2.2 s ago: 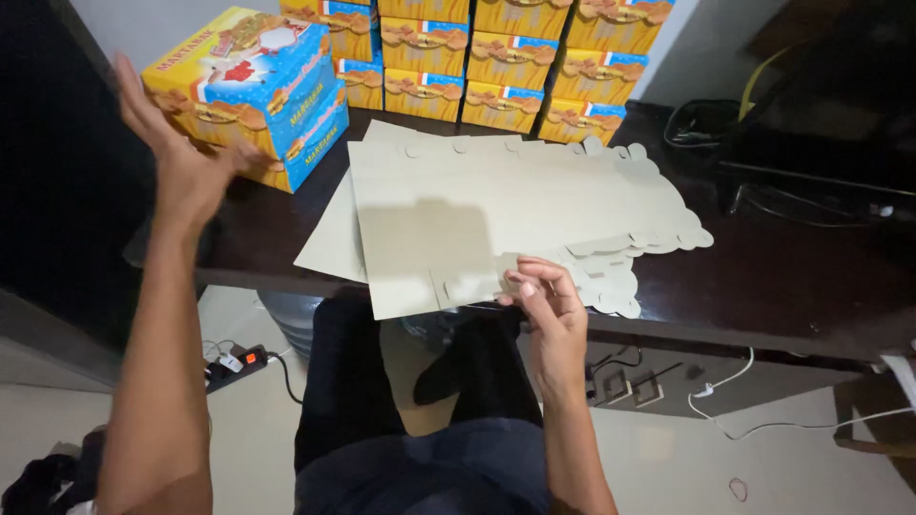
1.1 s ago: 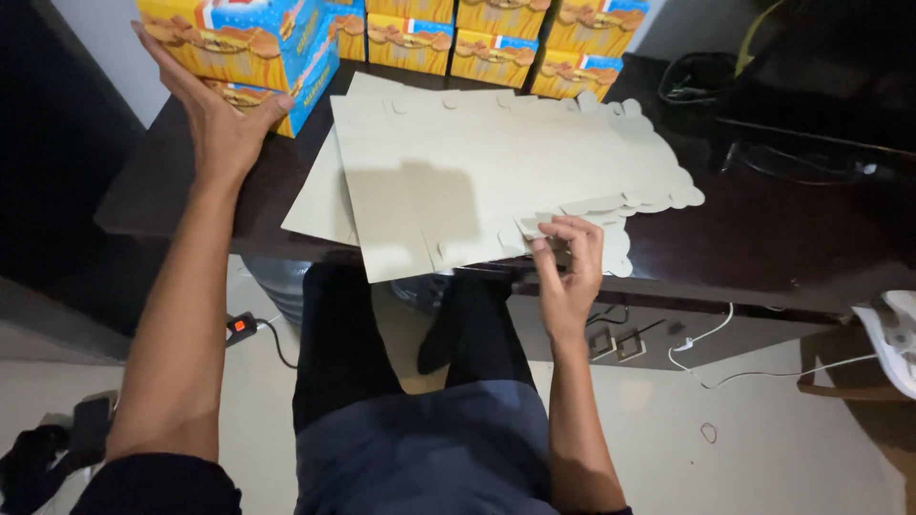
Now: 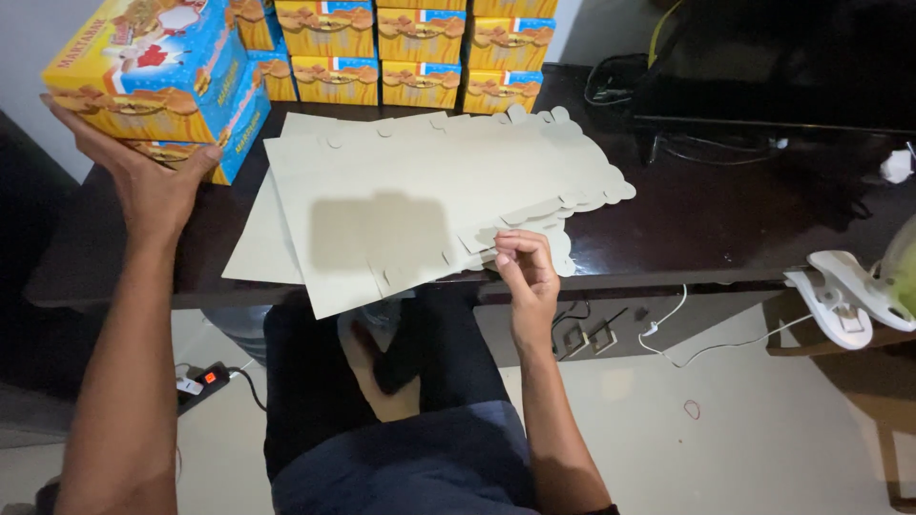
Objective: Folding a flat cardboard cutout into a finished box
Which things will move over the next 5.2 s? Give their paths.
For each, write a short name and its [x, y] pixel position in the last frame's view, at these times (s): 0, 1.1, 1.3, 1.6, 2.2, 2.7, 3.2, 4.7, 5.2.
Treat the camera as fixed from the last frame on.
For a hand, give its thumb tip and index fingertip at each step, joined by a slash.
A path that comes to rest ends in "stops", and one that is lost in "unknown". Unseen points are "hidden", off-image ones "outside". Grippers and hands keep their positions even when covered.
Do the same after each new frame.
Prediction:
left hand: [212, 154]/[50, 109] [206, 149]/[40, 99] [210, 146]/[46, 103] [207, 148]/[38, 99] [207, 139]/[43, 92] [205, 142]/[35, 88] [200, 142]/[31, 87] [206, 129]/[39, 86] [205, 139]/[43, 88]
right hand: [501, 255]/[500, 246] [513, 256]/[507, 247] [424, 332]/[425, 346] [376, 357]/[392, 360] [376, 330]/[367, 309] [412, 282]/[402, 254] [453, 308]/[444, 276] [370, 331]/[379, 333] [377, 324]/[380, 327]

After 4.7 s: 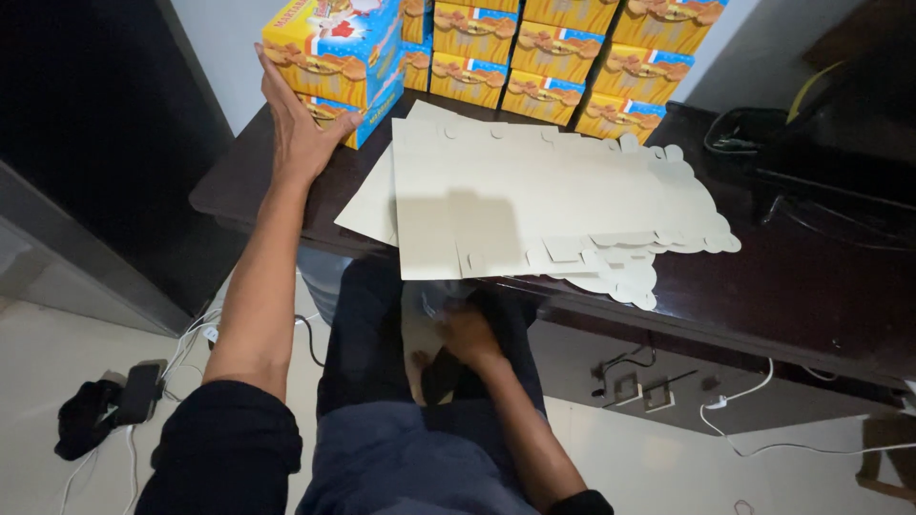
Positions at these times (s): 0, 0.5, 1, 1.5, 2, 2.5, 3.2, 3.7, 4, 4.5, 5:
left hand: [362, 109]/[257, 50] [358, 117]/[259, 52] [362, 118]/[267, 53] [362, 119]/[265, 54] [364, 120]/[268, 60] [359, 124]/[267, 60] [361, 121]/[266, 55] [363, 117]/[265, 55] [366, 118]/[267, 55] [394, 123]/[286, 41] [394, 125]/[294, 45]
right hand: [439, 324]/[445, 328] [448, 319]/[449, 323] [466, 315]/[459, 307] [481, 312]/[480, 299] [497, 321]/[505, 297] [499, 326]/[499, 305] [517, 308]/[532, 302] [505, 299]/[490, 307] [495, 304]/[484, 294] [481, 310]/[501, 294] [509, 282]/[500, 261]

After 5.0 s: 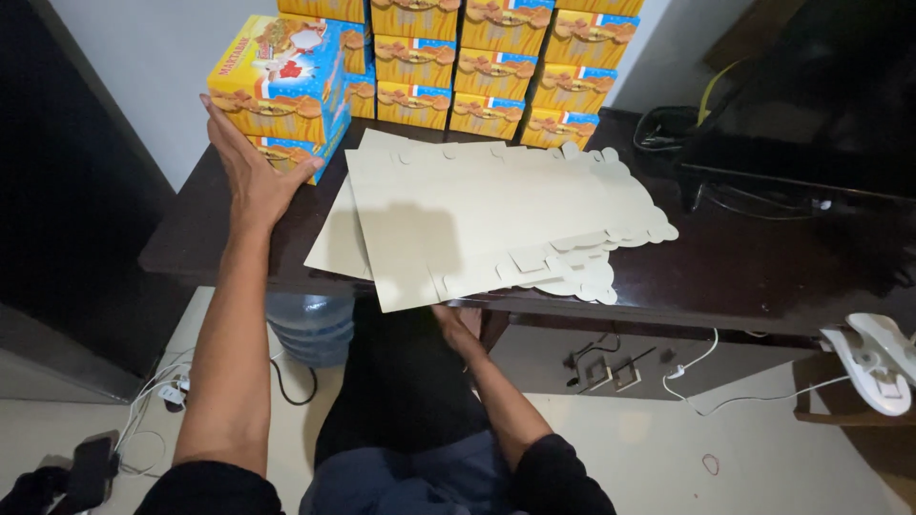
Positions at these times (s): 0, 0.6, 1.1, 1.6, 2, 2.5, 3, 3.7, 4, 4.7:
left hand: [327, 163]/[208, 97] [328, 160]/[213, 105] [330, 156]/[218, 104] [328, 153]/[215, 101] [332, 157]/[222, 106] [340, 156]/[229, 103] [347, 165]/[239, 105] [347, 165]/[240, 107] [344, 165]/[234, 106] [343, 171]/[238, 106]
right hand: [466, 298]/[454, 279] [457, 279]/[469, 253] [454, 296]/[452, 294] [463, 296]/[483, 298] [468, 299]/[482, 295] [463, 311]/[475, 307] [450, 309]/[464, 301] [456, 310]/[476, 305] [495, 313]/[511, 311] [521, 297]/[529, 286]

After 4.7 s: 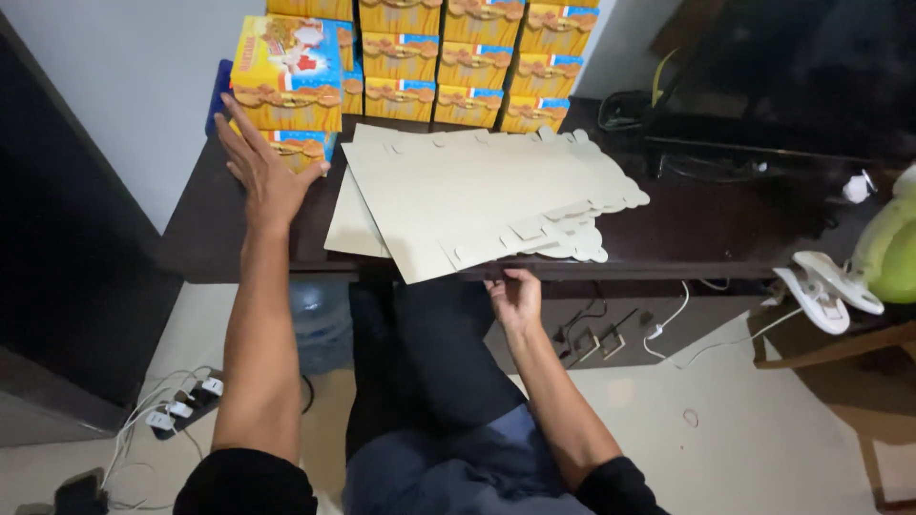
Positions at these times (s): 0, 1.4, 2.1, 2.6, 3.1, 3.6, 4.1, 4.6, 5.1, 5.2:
left hand: [328, 162]/[224, 99] [332, 159]/[240, 96] [329, 160]/[238, 97] [324, 152]/[224, 101] [361, 142]/[329, 113] [468, 276]/[466, 225] [463, 223]/[452, 232] [461, 234]/[456, 229] [430, 203]/[429, 210] [433, 197]/[425, 208]
right hand: [505, 271]/[511, 261] [501, 274]/[511, 274] [502, 277]/[515, 276] [507, 279]/[515, 271] [531, 294]/[519, 288] [538, 241]/[513, 200] [535, 222]/[517, 204] [534, 230]/[518, 209] [532, 238]/[519, 213] [527, 239]/[520, 216]

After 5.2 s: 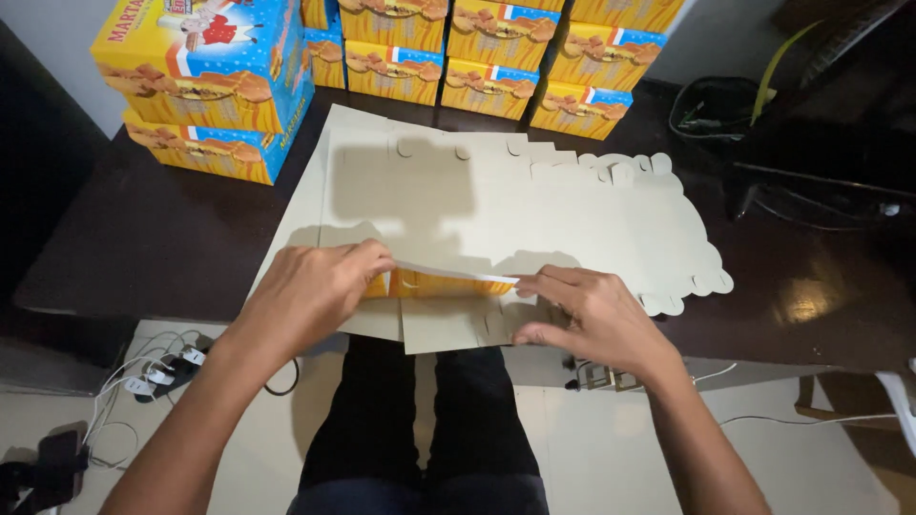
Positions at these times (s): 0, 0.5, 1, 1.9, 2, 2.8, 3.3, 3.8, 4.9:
flat cardboard box cutout with yellow and blue printed side: [501, 225] [499, 231] [501, 243] [502, 259] [502, 284] [563, 276] [569, 272] [546, 267] [540, 252]
left hand: [380, 264]/[370, 275] [379, 320]/[382, 295] [361, 310]/[376, 287] [371, 376]/[399, 329] [380, 379]/[418, 351] [546, 368]/[535, 344] [556, 362]/[539, 341] [576, 429]/[570, 433] [540, 359]/[551, 348]
right hand: [512, 338]/[512, 293] [515, 347]/[507, 296] [520, 364]/[509, 307] [541, 323]/[528, 332] [562, 338]/[545, 344] [644, 370]/[631, 353] [622, 403]/[625, 386] [613, 384]/[579, 383] [560, 369]/[556, 365]

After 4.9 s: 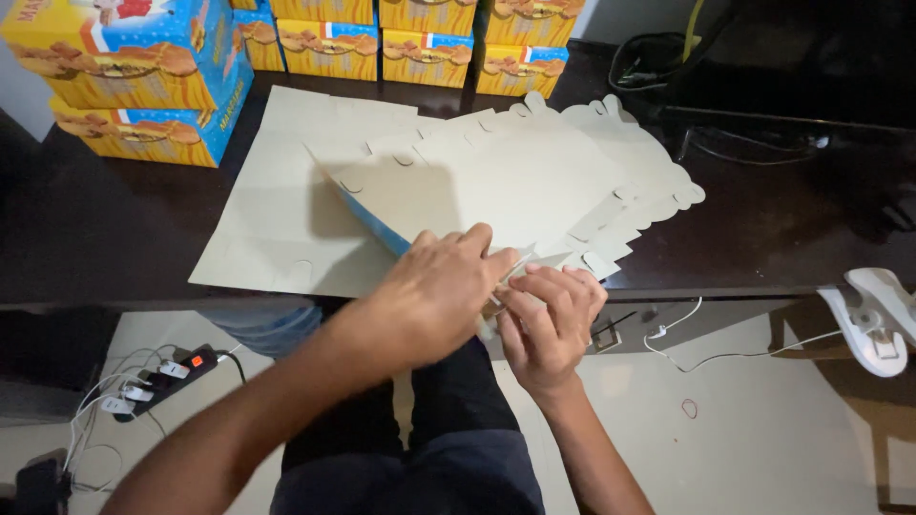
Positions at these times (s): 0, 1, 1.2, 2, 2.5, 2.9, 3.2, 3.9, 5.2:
left hand: [488, 289]/[499, 279] [502, 281]/[475, 301] [498, 290]/[477, 306] [486, 264]/[498, 259] [473, 256]/[478, 271] [452, 255]/[465, 282] [430, 255]/[447, 265] [428, 257]/[432, 262] [508, 292]/[505, 301]
right hand: [508, 296]/[503, 293] [510, 284]/[497, 291] [501, 288]/[496, 293] [504, 296]/[544, 277] [577, 264]/[589, 247] [557, 266]/[565, 235] [543, 270]/[544, 241] [531, 281]/[532, 246] [544, 257]/[541, 260]

